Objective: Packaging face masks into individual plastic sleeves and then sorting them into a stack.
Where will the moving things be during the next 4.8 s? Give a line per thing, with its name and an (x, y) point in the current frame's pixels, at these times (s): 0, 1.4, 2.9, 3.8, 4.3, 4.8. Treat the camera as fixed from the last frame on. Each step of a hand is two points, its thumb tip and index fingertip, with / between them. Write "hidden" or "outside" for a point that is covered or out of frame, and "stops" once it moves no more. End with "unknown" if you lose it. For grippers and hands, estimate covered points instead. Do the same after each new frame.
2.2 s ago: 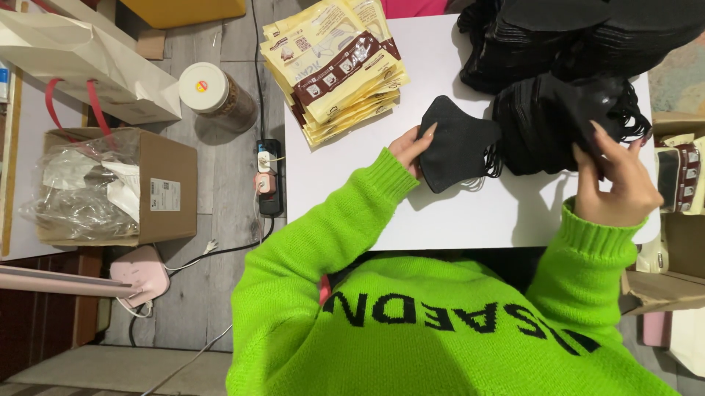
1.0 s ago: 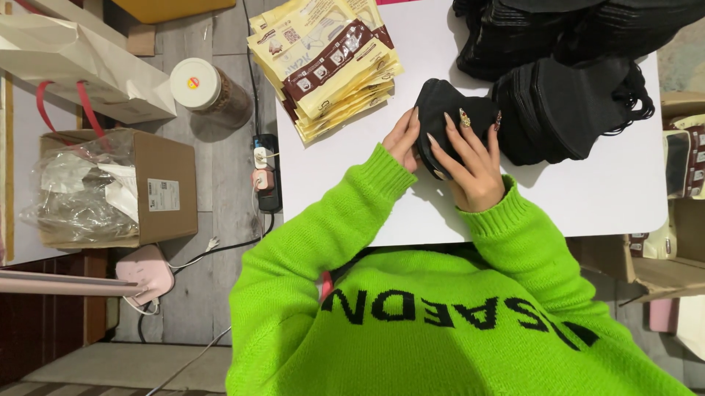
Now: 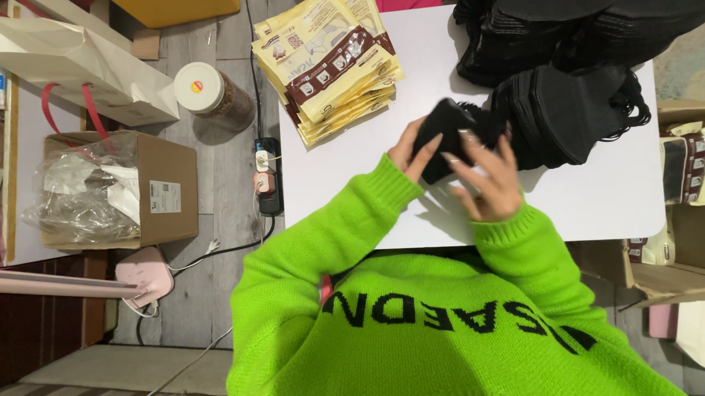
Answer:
black face mask: (579, 110) (576, 107) (453, 131) (452, 131) hidden hidden
left hand: (437, 145)/(438, 118) (426, 128)/(432, 116) (419, 123)/(425, 111) (431, 128)/(434, 108) (423, 125)/(434, 118) (423, 128)/(433, 117)
right hand: (450, 189)/(450, 158) (568, 135)/(587, 113) (440, 180)/(430, 155) (432, 191)/(427, 153) (537, 152)/(565, 128) (554, 148)/(574, 123)

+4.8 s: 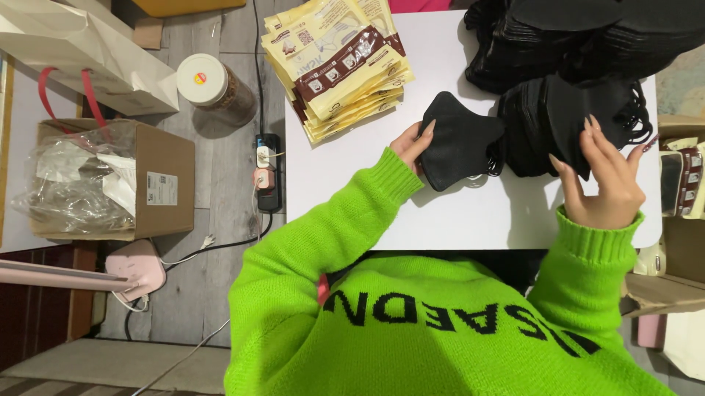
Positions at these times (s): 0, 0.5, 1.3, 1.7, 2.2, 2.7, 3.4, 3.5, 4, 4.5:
black face mask: (584, 119) (624, 138) (466, 134) (464, 132) (462, 132) hidden hidden hidden hidden hidden
black face mask: hidden hidden (583, 120) (583, 120) (583, 120) (583, 120) (583, 120) (583, 120) (589, 113) (615, 123)
left hand: (432, 130)/(442, 121) (434, 131)/(443, 119) (432, 126)/(437, 114) (434, 126)/(437, 111) (446, 135)/(445, 111) (463, 154)/(464, 131) (445, 139)/(443, 132) (443, 138)/(442, 131) (440, 134)/(441, 125) (434, 127)/(442, 118)
right hand: (562, 157)/(584, 133) (622, 148)/(637, 153) (455, 182)/(448, 157) (448, 174)/(445, 155) (445, 192)/(443, 159) (473, 151)/(503, 121) (559, 150)/(589, 122) (555, 151)/(578, 130) (581, 151)/(585, 131) (617, 143)/(627, 136)

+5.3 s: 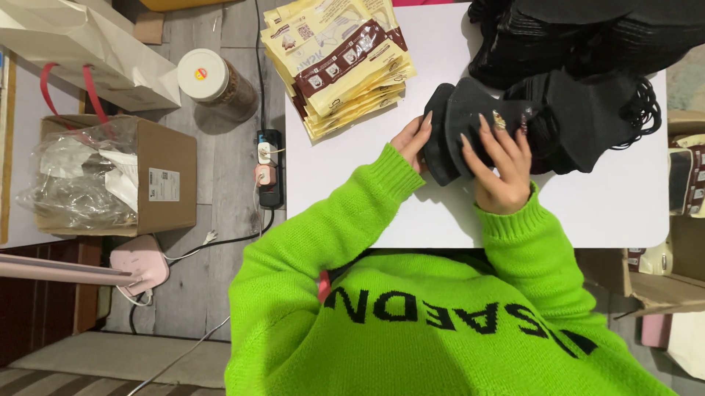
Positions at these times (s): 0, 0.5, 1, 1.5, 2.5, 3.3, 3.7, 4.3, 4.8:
small stack of black face masks: (445, 135) (458, 131) (460, 132) (471, 140) (466, 140) (462, 135) (449, 136) (453, 132) (458, 129)
black face mask: (485, 126) (462, 128) (462, 130) hidden hidden hidden hidden hidden hidden
black face mask: (592, 118) (592, 118) (592, 118) (592, 118) (592, 118) (600, 117) (506, 119) (469, 125) (462, 126)
left hand: (431, 120)/(435, 108) (427, 117)/(435, 108) (431, 124)/(437, 107) (466, 159)/(469, 134) (448, 135)/(454, 122) (443, 127)/(450, 115) (436, 117)/(439, 112) (434, 121)/(441, 108) (428, 120)/(439, 112)
right hand: (474, 151)/(460, 150) (457, 166)/(436, 152) (439, 192)/(436, 158) (471, 158)/(508, 120) (557, 145)/(583, 121) (595, 147)/(604, 145) (501, 145)/(489, 131) (461, 162)/(449, 140) (449, 174)/(444, 144)

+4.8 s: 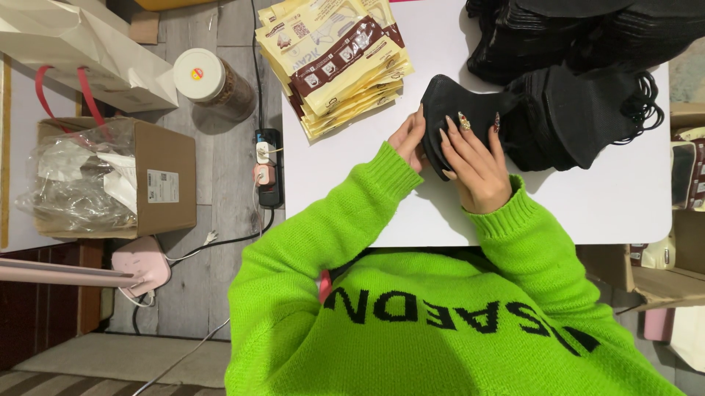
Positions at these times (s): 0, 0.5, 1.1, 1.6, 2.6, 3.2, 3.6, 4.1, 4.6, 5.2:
small stack of black face masks: (456, 125) (458, 125) (458, 127) (457, 132) (460, 133) (450, 135) (458, 125) (466, 135) (467, 140) (454, 131)
black face mask: (588, 112) (588, 112) (588, 112) (588, 112) (603, 117) (470, 125) (460, 123) hidden hidden hidden
left hand: (426, 117)/(436, 108) (429, 117)/(432, 100) (435, 124)/(437, 102) (432, 127)/(442, 110) (434, 126)/(444, 111) (434, 122)/(438, 105) (431, 123)/(433, 102) (463, 151)/(464, 120) (461, 157)/(461, 129) (444, 133)/(430, 118)
right hand: (447, 172)/(442, 141) (436, 187)/(438, 145) (438, 187)/(440, 148) (556, 142)/(590, 119) (598, 141)/(604, 147) (458, 167)/(454, 153) (442, 171)/(443, 147) (478, 161)/(506, 132) (478, 158)/(503, 123) (560, 139)/(589, 113)

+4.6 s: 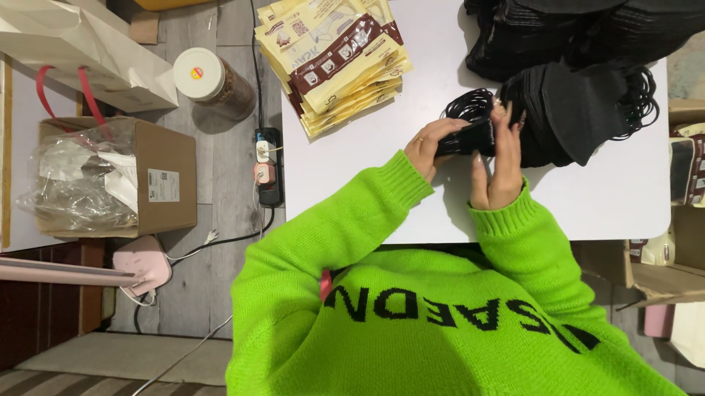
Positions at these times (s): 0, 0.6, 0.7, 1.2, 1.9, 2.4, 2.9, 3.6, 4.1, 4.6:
small stack of black face masks: (467, 134) (455, 125) (453, 125) (455, 125) (444, 127) (452, 126) (460, 124) (460, 126) (464, 129) (457, 128)
black face mask: (587, 111) (587, 111) (587, 111) (590, 105) (489, 120) (470, 119) (462, 120) (462, 123) hidden hidden
left hand: (462, 151)/(461, 123) (444, 127)/(431, 113) (440, 125)/(429, 109) (429, 112)/(434, 106) (433, 119)/(439, 102) (434, 115)/(440, 100) (434, 121)/(438, 101) (441, 123)/(445, 99) (441, 121)/(447, 109) (434, 118)/(440, 106)
right hand: (478, 152)/(503, 116) (560, 132)/(589, 106) (551, 138)/(576, 111) (581, 136)/(591, 117) (486, 158)/(468, 142) (473, 159)/(448, 140) (456, 175)/(445, 142) (436, 192)/(442, 145) (563, 142)/(600, 113) (554, 141)/(574, 120)

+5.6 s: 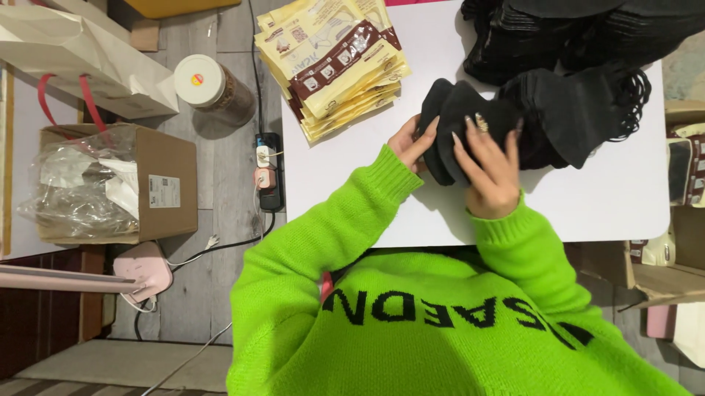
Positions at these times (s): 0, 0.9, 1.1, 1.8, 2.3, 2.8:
small stack of black face masks: (443, 132) (457, 134) stops
black face mask: (476, 129) (461, 129) (461, 130) hidden hidden hidden
black face mask: (580, 114) (580, 114) (580, 114) (580, 114) (593, 115) (548, 114)
right hand: (473, 157)/(456, 143) (459, 194)/(440, 149) (446, 190)/(437, 152) (539, 148)/(565, 121) (580, 139)/(590, 130) (527, 155)/(520, 142)

